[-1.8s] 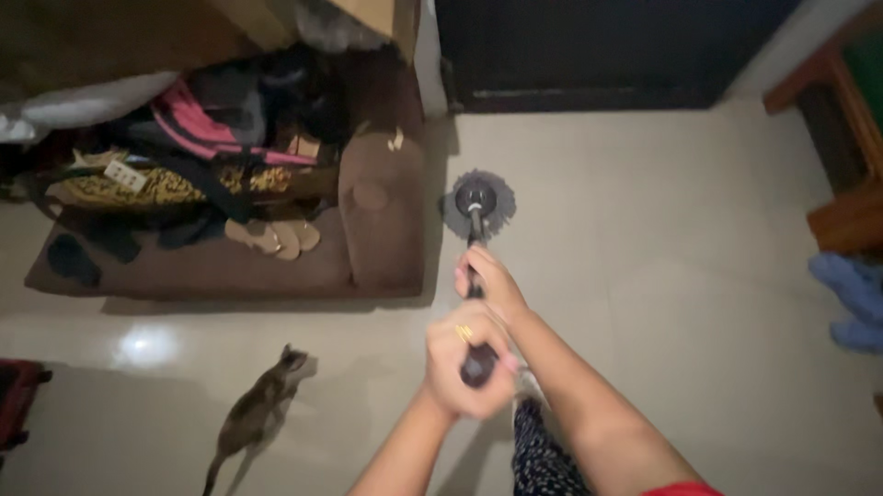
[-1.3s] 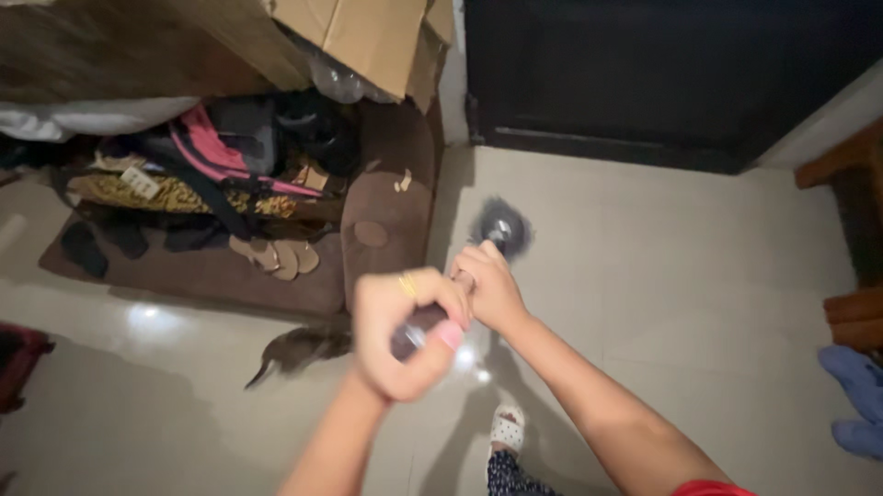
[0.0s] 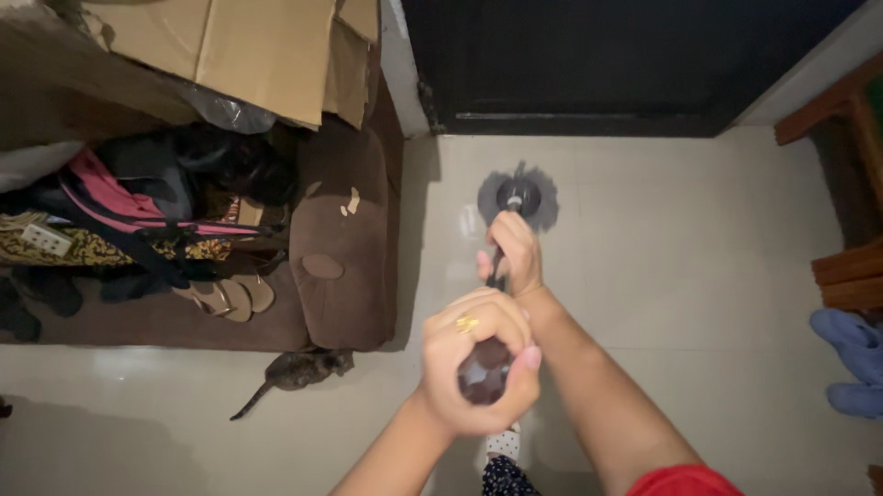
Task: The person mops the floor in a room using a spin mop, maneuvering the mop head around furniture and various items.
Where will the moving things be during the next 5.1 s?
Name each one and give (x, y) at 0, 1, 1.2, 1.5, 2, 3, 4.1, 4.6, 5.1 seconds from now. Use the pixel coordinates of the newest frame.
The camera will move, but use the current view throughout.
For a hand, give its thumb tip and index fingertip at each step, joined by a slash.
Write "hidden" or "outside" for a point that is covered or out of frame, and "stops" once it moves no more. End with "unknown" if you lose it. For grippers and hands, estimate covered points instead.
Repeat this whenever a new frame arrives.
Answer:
spin mop with round gray head: (508, 220) outside outside (340, 385) (399, 256) outside (614, 347) outside (727, 457)
left hand: (526, 345)/(507, 351) outside outside outside (394, 413)/(382, 416) outside outside unknown
right hand: (475, 252)/(496, 244) outside (316, 464)/(326, 460) (355, 363)/(368, 369) (397, 289)/(406, 284) outside (554, 352)/(559, 346) outside (617, 374)/(613, 363)

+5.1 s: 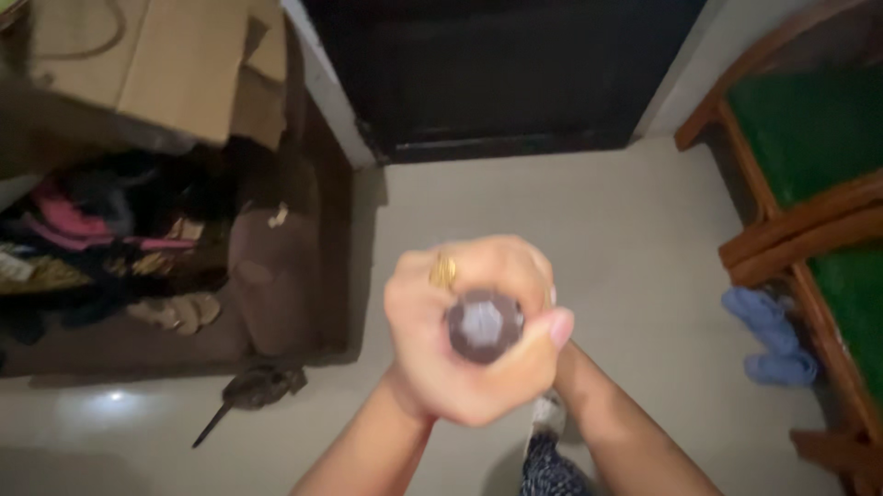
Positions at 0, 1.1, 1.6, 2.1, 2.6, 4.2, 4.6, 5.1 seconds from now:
spin mop with round gray head: (484, 325) (540, 286) (551, 478) (622, 273) (622, 195) (577, 192) (570, 289) (680, 344)
left hand: (545, 322)/(524, 330) (567, 393)/(547, 388) outside (747, 373)/(712, 371) (705, 241)/(690, 232) (647, 259)/(636, 248) (594, 307)/(580, 305) (759, 414)/(751, 417)
right hand: (470, 313)/(468, 306) (520, 304)/(513, 307) (512, 415)/(511, 395) (590, 267)/(597, 265) (600, 213)/(590, 210) (555, 208)/(550, 205) (546, 297)/(553, 287) (619, 322)/(628, 335)

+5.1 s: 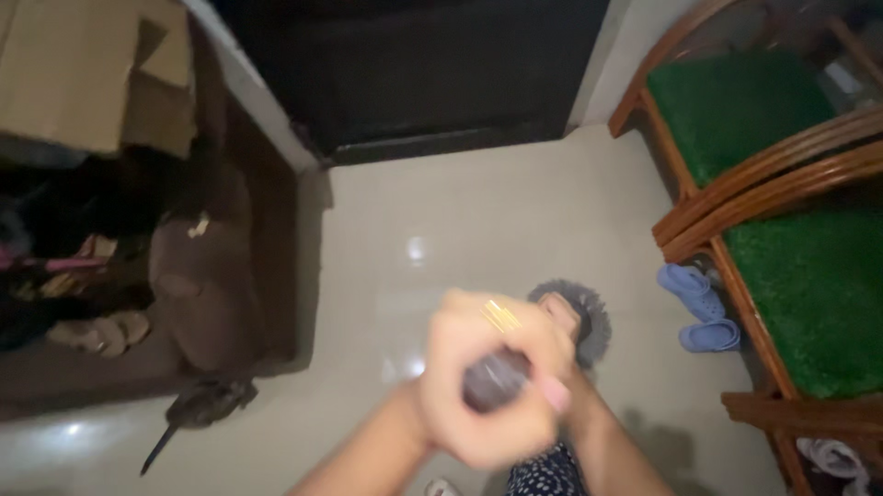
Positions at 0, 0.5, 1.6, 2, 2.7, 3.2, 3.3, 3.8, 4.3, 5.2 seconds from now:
spin mop with round gray head: (559, 324) (608, 158) (615, 151) (590, 130) (634, 156) (537, 202) (497, 234) (502, 335) (507, 339) (557, 495)
left hand: (549, 386)/(540, 389) (634, 225)/(629, 219) (585, 188)/(592, 171) (594, 186)/(598, 168) (605, 179)/(612, 168) (453, 175)/(468, 171) (376, 180)/(402, 179) (389, 436)/(388, 422) (364, 427)/(369, 419) outside
right hand: (532, 307)/(541, 319) (586, 196)/(584, 188) (584, 195)/(594, 194) (569, 166)/(574, 165) (603, 192)/(611, 191) (503, 234)/(517, 231) (471, 261)/(487, 259) (490, 324)/(501, 336) (487, 342)/(492, 329) (522, 447)/(536, 446)

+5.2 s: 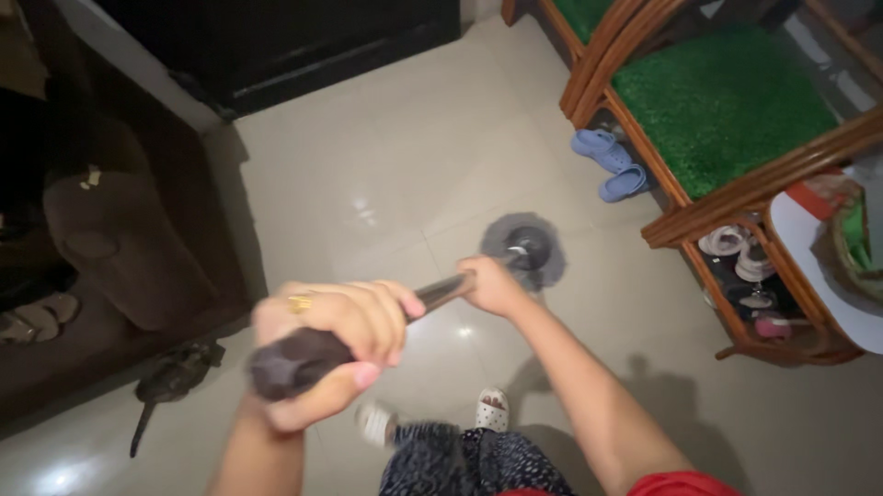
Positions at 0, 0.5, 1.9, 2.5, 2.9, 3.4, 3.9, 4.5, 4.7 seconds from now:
spin mop with round gray head: (466, 281) (484, 299) (471, 374) (487, 345) outside outside outside (508, 442) outside
left hand: (361, 374)/(357, 372) (349, 411)/(346, 403) outside (371, 472)/(382, 460) outside outside outside outside outside
right hand: (458, 290)/(468, 285) (478, 301)/(479, 295) (478, 352)/(481, 344) (506, 353)/(494, 319) (208, 459)/(213, 447) outside (497, 441)/(495, 438) (522, 423)/(515, 383) (378, 441)/(383, 432)

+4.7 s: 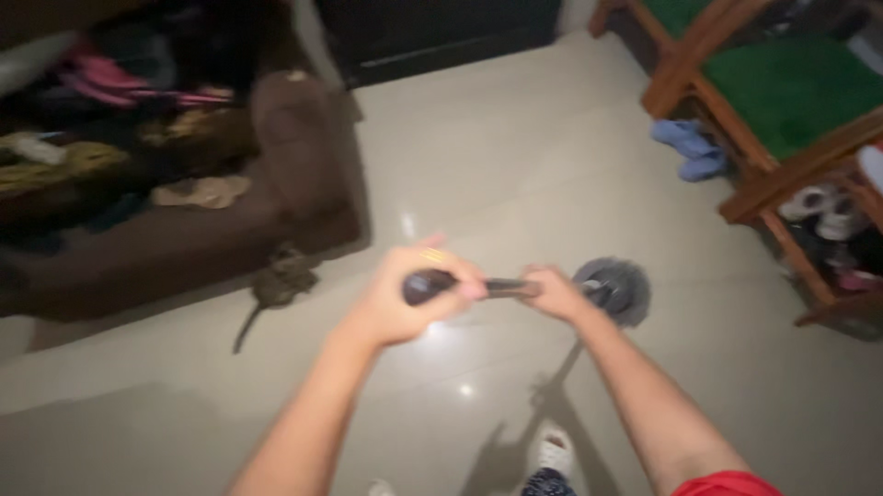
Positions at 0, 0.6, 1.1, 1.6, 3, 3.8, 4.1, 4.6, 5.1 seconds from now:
spin mop with round gray head: (531, 288) (176, 400) (444, 345) (691, 297) (404, 375) (785, 293) (752, 289) (788, 309) (407, 366)
left hand: (468, 296)/(469, 293) (21, 433)/(15, 441) (446, 422)/(432, 410) (650, 336)/(650, 331) (251, 387)/(289, 429) (710, 348)/(704, 349) (619, 261)/(610, 275) (725, 347)/(721, 347) (159, 362)/(184, 370)
right hand: (518, 298)/(522, 292) (201, 382)/(206, 369) (466, 343)/(468, 324) (660, 334)/(669, 292) (400, 364)/(417, 362) (701, 397)/(732, 348) (611, 315)/(630, 266) (688, 378)/(727, 332) (397, 347)/(402, 342)

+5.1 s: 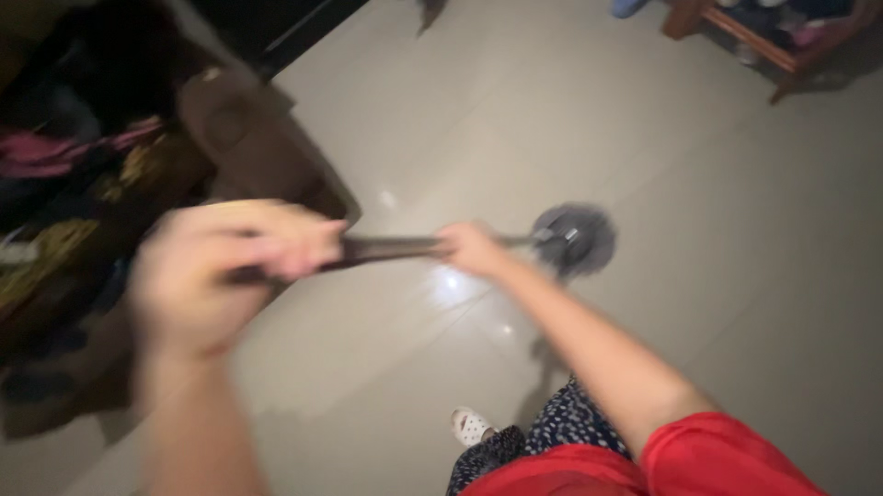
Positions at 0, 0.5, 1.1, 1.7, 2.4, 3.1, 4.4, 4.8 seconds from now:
spin mop with round gray head: (455, 247) (272, 327) (497, 72) (464, 57) (141, 271) (396, 52) (187, 314) (251, 315)
left hand: (263, 257)/(283, 270) outside/(52, 454) (442, 88)/(444, 98) (389, 86)/(395, 85) outside outside/(306, 10) outside (17, 349)/(61, 368)
right hand: (436, 261)/(439, 255) (292, 342)/(302, 331) (501, 128)/(494, 107) (473, 112)/(458, 79) (199, 317)/(185, 309) (429, 120)/(426, 109) (233, 349)/(235, 337) (282, 347)/(288, 334)

